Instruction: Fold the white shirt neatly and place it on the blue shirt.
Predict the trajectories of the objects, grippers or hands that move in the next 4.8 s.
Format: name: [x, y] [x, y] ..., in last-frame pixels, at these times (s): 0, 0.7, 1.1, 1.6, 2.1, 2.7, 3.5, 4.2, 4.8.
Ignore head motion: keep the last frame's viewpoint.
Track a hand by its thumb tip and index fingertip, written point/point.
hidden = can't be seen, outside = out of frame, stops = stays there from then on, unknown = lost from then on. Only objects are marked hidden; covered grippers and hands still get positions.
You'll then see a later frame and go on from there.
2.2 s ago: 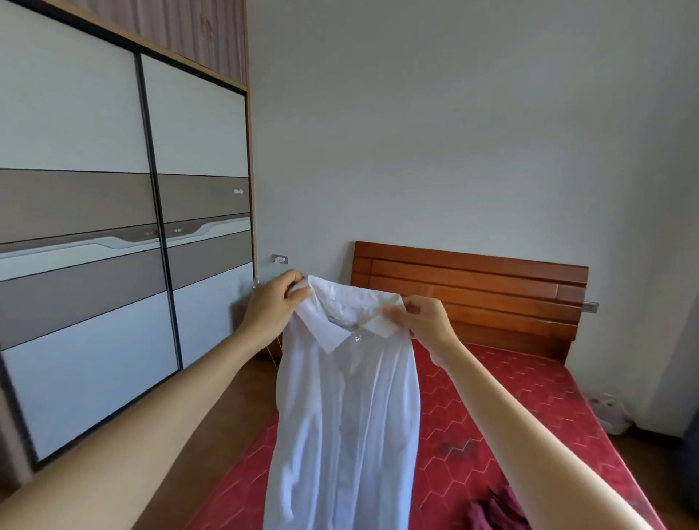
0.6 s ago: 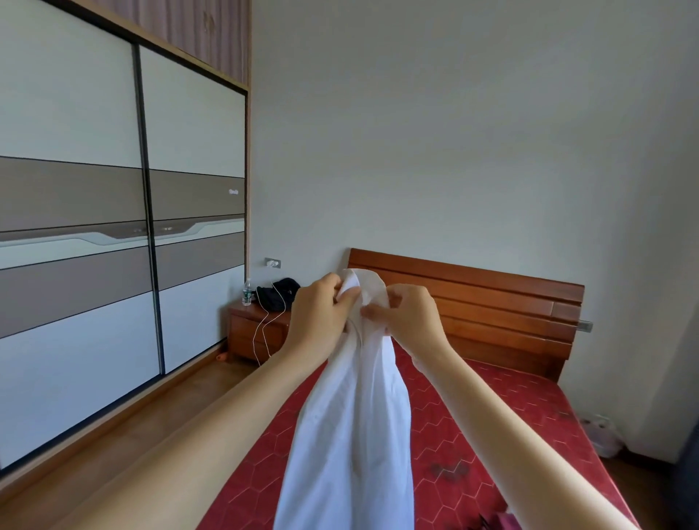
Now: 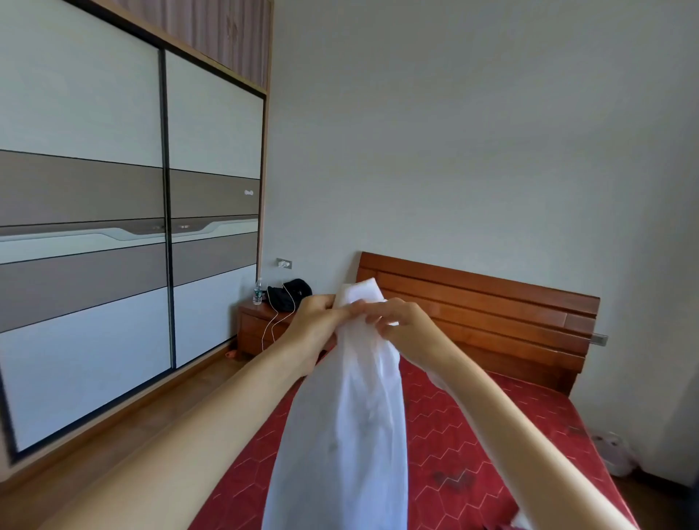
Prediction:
white button-up shirt: [344, 432] [340, 456] [368, 454] [381, 458] [391, 459] [393, 474] [388, 446] [432, 429] outside
left hand: [365, 303]/[366, 307] [358, 338]/[330, 313] [375, 429]/[351, 381] [333, 391]/[348, 372] [383, 365]/[376, 354] [376, 408]/[379, 414] [328, 394]/[316, 415] [338, 353]/[344, 356] outside
right hand: [386, 329]/[353, 318] [353, 310]/[363, 310] [378, 307]/[386, 309] [428, 298]/[438, 302] [413, 293]/[425, 298] [425, 312]/[434, 314] [431, 292]/[440, 297] [512, 240]/[521, 245] [440, 459]/[438, 456]

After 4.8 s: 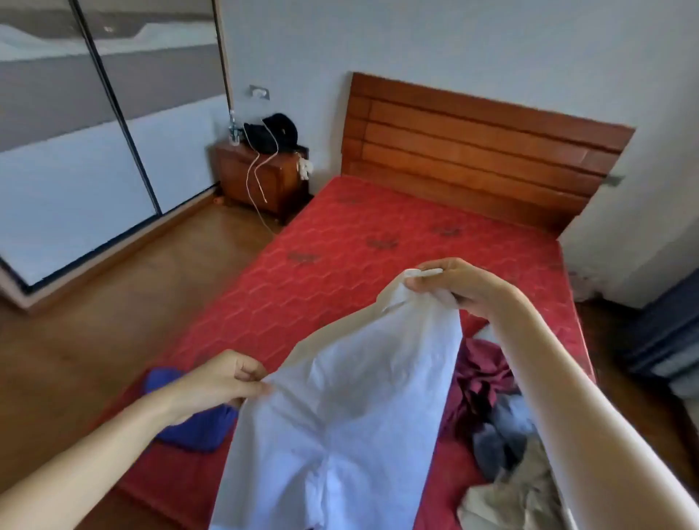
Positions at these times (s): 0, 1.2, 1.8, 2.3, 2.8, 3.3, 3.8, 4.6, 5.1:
white button-up shirt: [355, 437] [338, 383] [337, 378] [336, 390] [337, 415] [337, 411] [340, 412] stops
left hand: [278, 392]/[274, 395] [299, 330]/[297, 337] [300, 329]/[297, 336] [297, 331]/[296, 335] [325, 398]/[319, 387] [338, 497]/[317, 460] [323, 477]/[324, 473] [334, 467]/[331, 456] [327, 505]/[334, 509]
right hand: [404, 287]/[403, 284] [356, 307]/[355, 305] [340, 318]/[342, 306] [350, 321]/[356, 310] [370, 417]/[378, 398] [382, 500]/[396, 476] [395, 485]/[394, 491] [417, 497]/[417, 487] [411, 507]/outside

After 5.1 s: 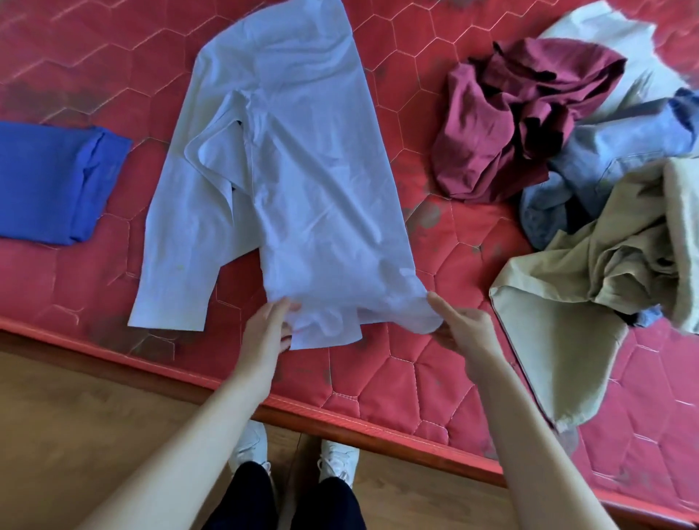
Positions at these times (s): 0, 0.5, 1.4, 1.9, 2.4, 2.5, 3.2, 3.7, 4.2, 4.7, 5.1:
white button-up shirt: [306, 175] [305, 180] [305, 202] [308, 213] [308, 213] [308, 213] [308, 213] [301, 206] [309, 197] [322, 203] [327, 210]
left hand: [289, 299]/[300, 303] [301, 306]/[296, 306] [299, 313]/[287, 283] [300, 183]/[294, 157] [282, 146]/[276, 124] [289, 119]/[287, 94] [191, 203]/[170, 183] [143, 236]/[122, 251] [192, 201]/[218, 208] [216, 229]/[200, 197] [225, 217]/[205, 217]
right hand: [427, 290]/[436, 317] [394, 318]/[404, 326] [354, 304]/[363, 273] [315, 184]/[320, 156] [324, 144]/[328, 116] [301, 104]/[301, 75] [266, 187]/[273, 160] [135, 302]/[190, 262] [202, 189]/[220, 195] [330, 138]/[323, 148] [369, 171]/[385, 163]

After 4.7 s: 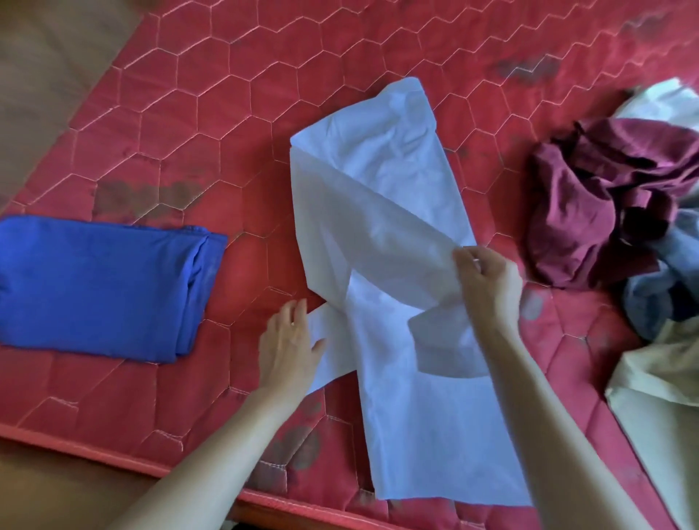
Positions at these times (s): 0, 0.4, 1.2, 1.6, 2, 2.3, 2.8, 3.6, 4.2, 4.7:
white button-up shirt: [404, 284] [402, 286] [376, 278] [365, 272] [389, 270] [389, 270] [406, 275] [350, 307] [223, 297] [266, 282]
left hand: [321, 335]/[301, 299] [325, 318]/[305, 319] [36, 356]/[14, 386] [30, 404]/[21, 411] [115, 387]/[120, 334] [331, 332]/[339, 291] [475, 288]/[511, 275] [241, 276]/[241, 285] outside [54, 378]/[57, 349]
right hand: [460, 252]/[451, 261] [478, 270]/[492, 259] [77, 409]/[51, 374] [57, 485]/[75, 406] [212, 367]/[242, 316] [398, 312]/[428, 284] [496, 328]/[523, 318] [298, 329]/[295, 311] [62, 432]/[37, 431] [84, 417]/[121, 400]

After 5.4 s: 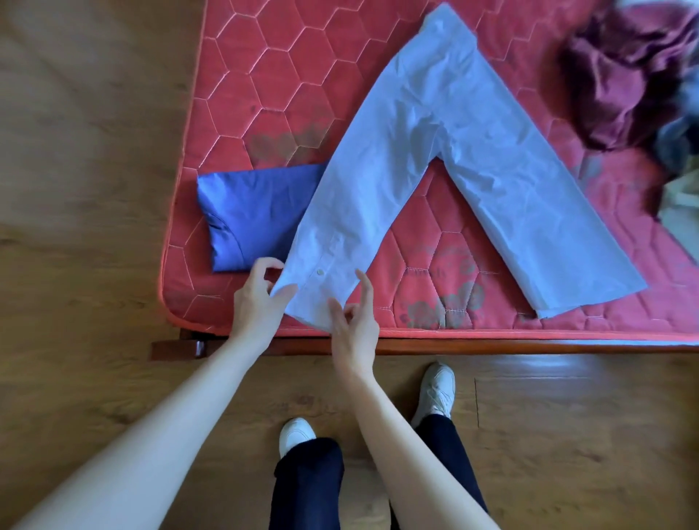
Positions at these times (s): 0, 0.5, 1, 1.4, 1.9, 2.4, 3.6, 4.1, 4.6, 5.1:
white button-up shirt: [481, 158] [523, 142] [573, 142] [528, 176] [508, 169] [493, 173] [485, 184] [485, 177] stops
left hand: [295, 283]/[288, 271] [311, 257]/[362, 219] [537, 186]/[565, 90] [602, 212]/[593, 186] [567, 232]/[560, 210] [563, 233]/[557, 210] [468, 154]/[466, 130] [482, 149]/[480, 124] [476, 158]/[476, 131] [477, 157]/[473, 135]
right hand: [335, 300]/[349, 275] [361, 263]/[375, 241] [606, 155]/[635, 187] [640, 231]/[635, 242] [608, 252]/[625, 245] [576, 237]/[579, 225] [484, 148]/[490, 138] [515, 142]/[516, 149] [521, 153]/[521, 163] [570, 202]/[570, 209]

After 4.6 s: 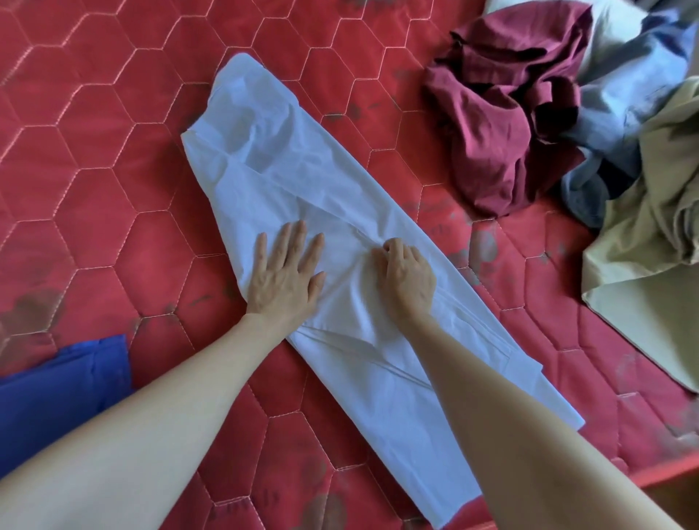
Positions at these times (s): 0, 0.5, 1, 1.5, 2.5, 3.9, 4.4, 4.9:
white button-up shirt: [349, 284] [351, 281] [354, 284] [354, 284] [354, 284] [468, 343] [348, 293] [347, 290]
left hand: [320, 271]/[314, 230] [319, 271]/[313, 234] [319, 271]/[310, 233] [316, 271]/[311, 232] [479, 493]/[442, 442] [403, 400]/[398, 371] [232, 254]/[227, 229] [323, 263]/[305, 239]
right hand: [383, 249]/[389, 259] [464, 305]/[465, 316] [359, 286]/[366, 258] [452, 336]/[457, 300] [536, 452]/[497, 393] [570, 261]/[595, 244] [322, 168]/[316, 158] [298, 223]/[275, 202]

